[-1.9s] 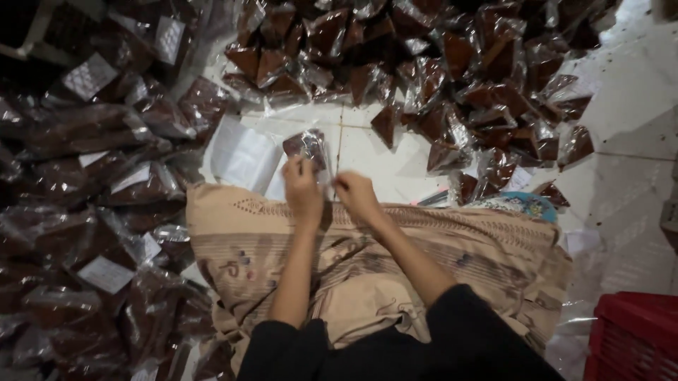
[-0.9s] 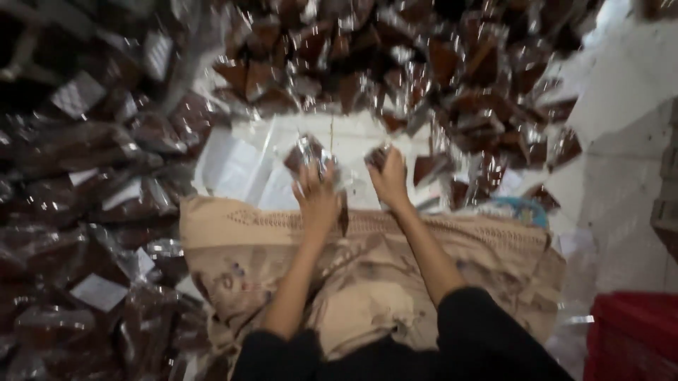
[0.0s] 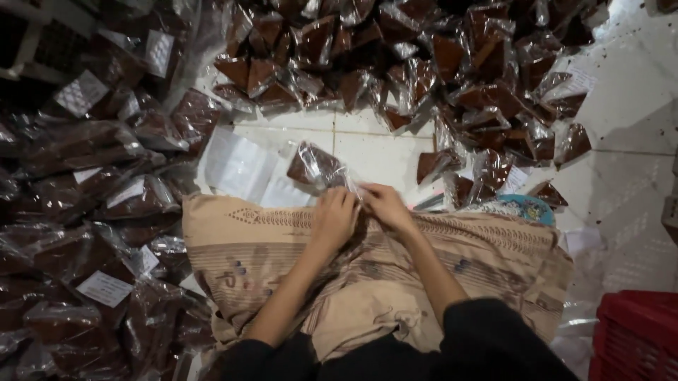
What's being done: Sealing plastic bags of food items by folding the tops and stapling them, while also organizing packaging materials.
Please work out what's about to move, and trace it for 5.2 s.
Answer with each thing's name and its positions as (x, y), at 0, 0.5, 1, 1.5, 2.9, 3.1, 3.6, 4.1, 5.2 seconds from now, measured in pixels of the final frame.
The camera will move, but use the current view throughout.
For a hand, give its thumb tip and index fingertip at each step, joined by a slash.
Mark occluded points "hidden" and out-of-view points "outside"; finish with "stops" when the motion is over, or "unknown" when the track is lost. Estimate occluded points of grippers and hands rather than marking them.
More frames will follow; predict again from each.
clear plastic bag of brown pieces: (320, 171) (317, 167) (314, 173) (308, 160) (322, 162) (322, 163) (331, 169) (331, 169) (317, 160)
wrapped brown triangular piece: (432, 166) (417, 162) (386, 169) hidden hidden hidden hidden hidden hidden
wrapped brown triangular piece: (396, 120) (395, 125) (387, 159) (351, 183) hidden hidden hidden hidden hidden
wrapped brown triangular piece: hidden hidden hidden hidden hidden (414, 141) (353, 128) stops
wrapped brown triangular piece: (459, 190) (459, 190) (459, 190) (459, 190) (459, 190) (459, 190) (461, 193) (441, 147) (431, 149)
white paper label: hidden hidden hidden hidden hidden hidden hidden (515, 164) (375, 186)
left hand: (359, 205)/(354, 199) (395, 122)/(398, 122) (356, 199)/(340, 171) (347, 197)/(349, 178) (365, 195)/(361, 172) (370, 198)/(362, 172) (450, 204)/(464, 180) (428, 153)/(428, 135) (365, 196)/(362, 198)
right hand: (358, 201)/(356, 191) (404, 170)/(419, 147) (381, 180)/(393, 156) (358, 182)/(356, 173) (452, 160)/(485, 164) (424, 149)/(439, 138) (504, 180)/(520, 164) (513, 172)/(527, 164) (389, 189)/(394, 182)

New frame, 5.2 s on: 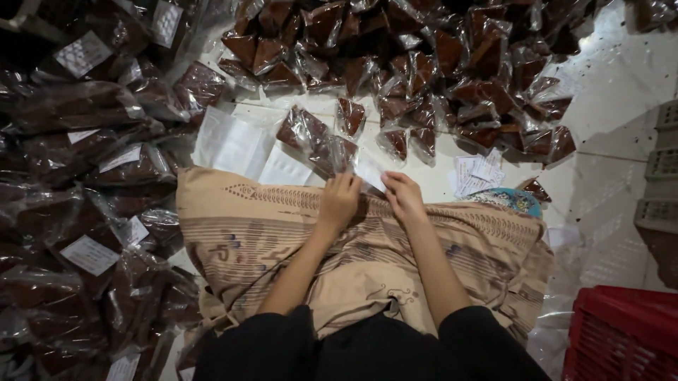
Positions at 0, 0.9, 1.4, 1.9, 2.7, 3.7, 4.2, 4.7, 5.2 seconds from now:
clear plastic bag of brown pieces: (316, 143) (327, 149) (315, 139) (302, 138) (306, 137) (314, 146) (310, 142) (369, 188) (382, 190)
wrapped brown triangular piece: (393, 143) (393, 143) (393, 143) (402, 151) (373, 166) (363, 181) hidden hidden hidden
white paper label: (370, 175) (343, 153) (331, 152) (317, 155) (323, 152) (328, 151) (323, 150) hidden hidden
left hand: (361, 180)/(358, 183) (348, 146)/(331, 124) (344, 152)/(330, 123) (388, 115)/(401, 104) (355, 183)/(346, 164) (373, 190)/(373, 188) (354, 194)/(355, 172) (378, 201)/(377, 175) (375, 194)/(373, 182)
right hand: (384, 176)/(388, 171) (361, 159)/(359, 163) (413, 188)/(410, 179) (396, 153)/(404, 136) (369, 162)/(384, 131) (355, 176)/(358, 168) (357, 165)/(360, 180) (458, 143)/(455, 120) (444, 170)/(440, 168)

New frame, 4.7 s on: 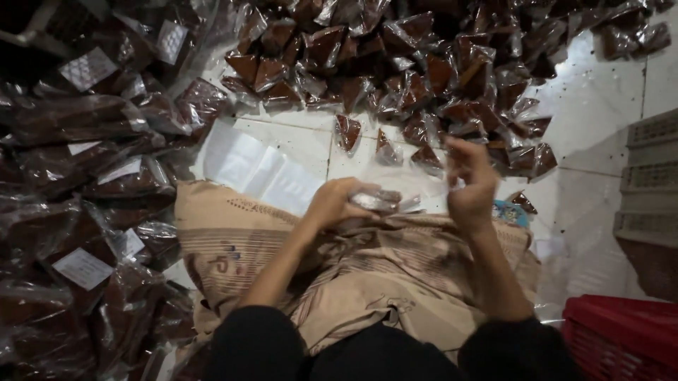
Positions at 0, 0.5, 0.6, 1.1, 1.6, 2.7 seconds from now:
clear plastic bag of brown pieces: (366, 205) (378, 208) (376, 210) (370, 236) (360, 225) (368, 225)
small stapler: (408, 198) (408, 198) (408, 198) (408, 198) hidden (394, 196)
left hand: (374, 219)/(373, 193) (371, 212)/(369, 200) (372, 214)/(370, 190) (370, 249)/(373, 221) (366, 216)/(360, 220) (372, 208)/(367, 209)
right hand: (451, 165)/(448, 143) (438, 190)/(434, 188) (399, 218)/(405, 185) (377, 233)/(390, 245) (380, 210)/(372, 198) (388, 195)/(402, 197)

